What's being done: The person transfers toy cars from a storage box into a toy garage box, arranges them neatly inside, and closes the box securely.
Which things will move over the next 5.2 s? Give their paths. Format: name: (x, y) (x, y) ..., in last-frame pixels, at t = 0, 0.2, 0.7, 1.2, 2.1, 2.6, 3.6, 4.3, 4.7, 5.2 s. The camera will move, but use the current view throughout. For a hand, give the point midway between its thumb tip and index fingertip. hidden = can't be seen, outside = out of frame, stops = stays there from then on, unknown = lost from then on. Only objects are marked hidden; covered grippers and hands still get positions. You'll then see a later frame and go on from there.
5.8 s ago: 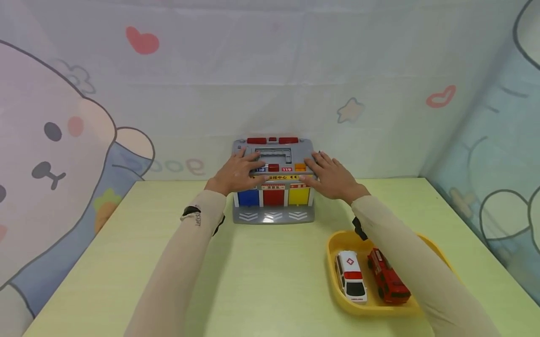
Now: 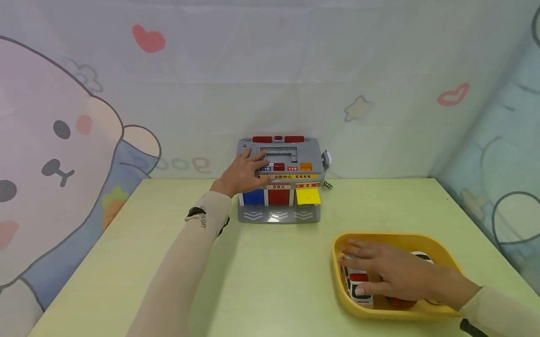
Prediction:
white toy ambulance: (357, 281) (357, 281) (357, 281) (357, 281) (355, 279) (355, 278) (360, 270) (349, 258) (330, 249) (311, 237)
right hand: (340, 267) (339, 271) (338, 281) (338, 283) (338, 286) (339, 287) (344, 283) (337, 266) (321, 259) (303, 246)

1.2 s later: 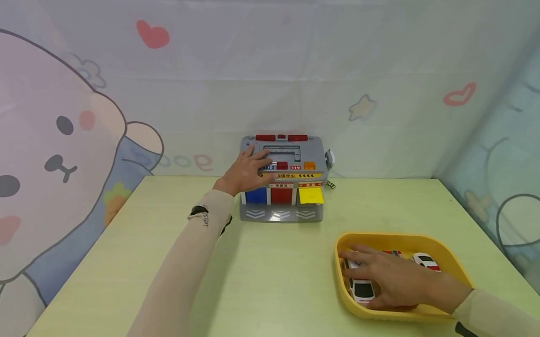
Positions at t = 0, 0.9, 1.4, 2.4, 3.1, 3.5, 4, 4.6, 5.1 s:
white toy ambulance: (359, 282) (358, 280) (358, 278) (363, 270) (352, 259) (333, 250) (314, 237) (301, 234) (298, 241)
right hand: (340, 283) (340, 286) (341, 288) (347, 284) (340, 267) (324, 259) (305, 245) (292, 243) (290, 248)

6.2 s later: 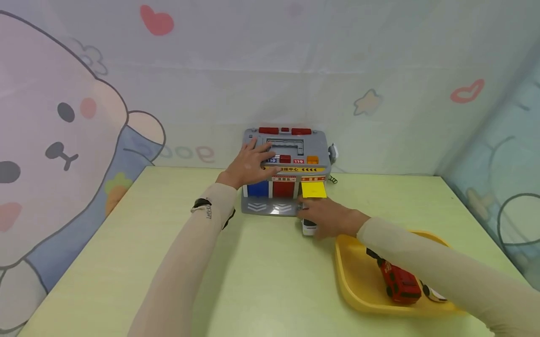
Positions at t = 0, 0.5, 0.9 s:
white toy ambulance: (309, 221) (307, 216) (306, 210)
right hand: (302, 222) (302, 219) (299, 212)

